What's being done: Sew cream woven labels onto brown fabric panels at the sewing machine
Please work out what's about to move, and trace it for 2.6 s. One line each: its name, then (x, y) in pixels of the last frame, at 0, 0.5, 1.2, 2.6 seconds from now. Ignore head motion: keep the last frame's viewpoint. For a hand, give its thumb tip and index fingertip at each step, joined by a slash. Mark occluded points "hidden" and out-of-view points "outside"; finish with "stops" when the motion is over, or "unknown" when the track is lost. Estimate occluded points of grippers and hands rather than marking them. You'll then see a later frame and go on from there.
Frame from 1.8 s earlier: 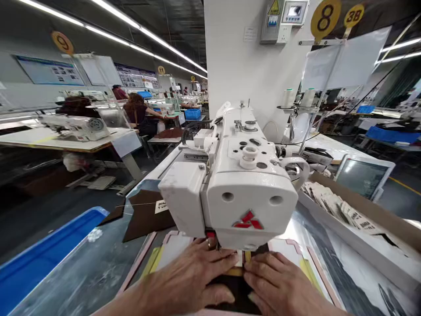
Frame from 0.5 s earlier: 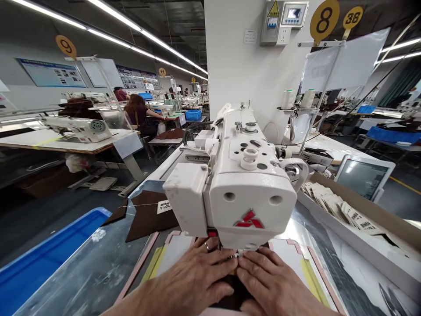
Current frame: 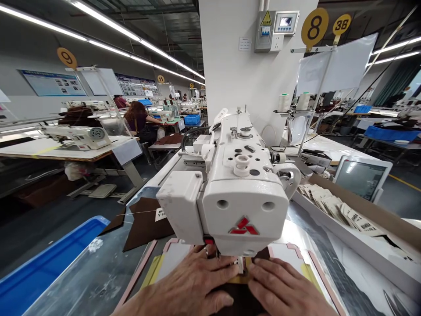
brown fabric panel: (239, 294) (246, 289) (242, 281) (252, 289)
cream woven label: (237, 264) (235, 264) (236, 259) (249, 261)
left hand: (225, 297)/(243, 277) (221, 303)/(242, 272) (227, 291)/(244, 260) outside/(226, 286)
right hand: (256, 314)/(250, 283) (309, 293)/(295, 273) (316, 288)/(303, 277) outside/(294, 305)

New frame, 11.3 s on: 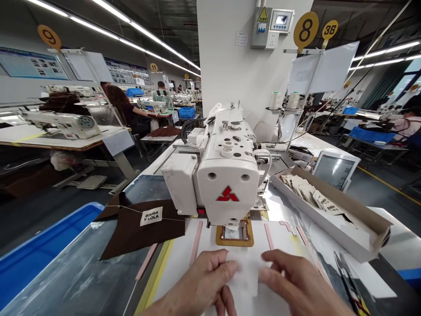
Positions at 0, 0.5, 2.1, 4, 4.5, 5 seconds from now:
white backing sheet: (242, 272) (238, 264) (234, 236) hidden (235, 232) (235, 232)
brown fabric panel: hidden hidden hidden outside outside (231, 286)
left hand: (243, 260)/(237, 277) (233, 310)/(240, 274) (223, 302)/(236, 241) unknown
right hand: (267, 264)/(270, 267) (248, 258)/(249, 264) (240, 291)/(239, 251) outside unknown

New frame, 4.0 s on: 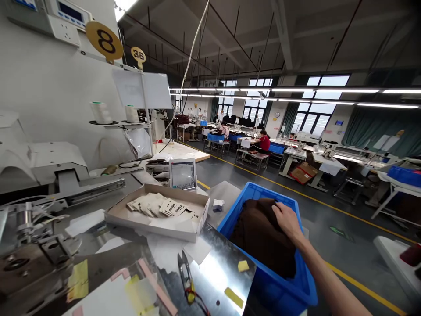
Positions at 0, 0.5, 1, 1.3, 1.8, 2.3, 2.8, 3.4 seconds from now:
brown fabric panel: (263, 230) (203, 315) hidden hidden hidden outside outside outside

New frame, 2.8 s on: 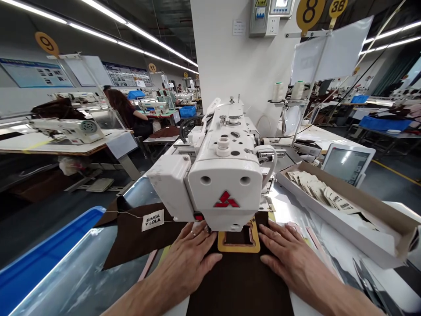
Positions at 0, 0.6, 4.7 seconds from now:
brown fabric panel: (239, 274) (242, 269) (243, 255)
right hand: (264, 256)/(256, 234) (266, 253)/(258, 232) (379, 193)/(379, 195)

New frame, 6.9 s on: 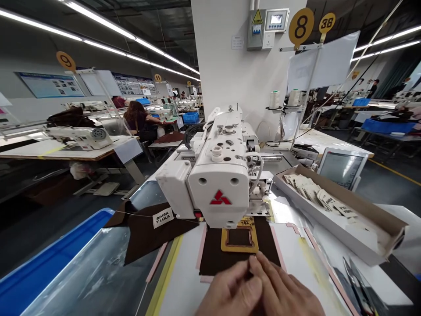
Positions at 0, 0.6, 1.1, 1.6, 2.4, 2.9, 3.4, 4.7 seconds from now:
cream woven label: hidden (246, 284) (243, 274) (240, 264) (245, 268) (245, 274) (240, 241) (232, 235)
left hand: (263, 282)/(272, 268) (241, 272)/(248, 280) (241, 264)/(235, 285) (239, 268)/(240, 262) (242, 272)/(232, 285) (240, 278)/(230, 285) (215, 256)/(219, 267) (237, 279)/(237, 252)
right hand: (264, 297)/(251, 263) (248, 268)/(252, 278) (247, 263)/(251, 281) (246, 258)/(250, 276) (235, 252)/(241, 270) (231, 250)/(245, 268) (236, 230)/(241, 241) (237, 252)/(231, 242)

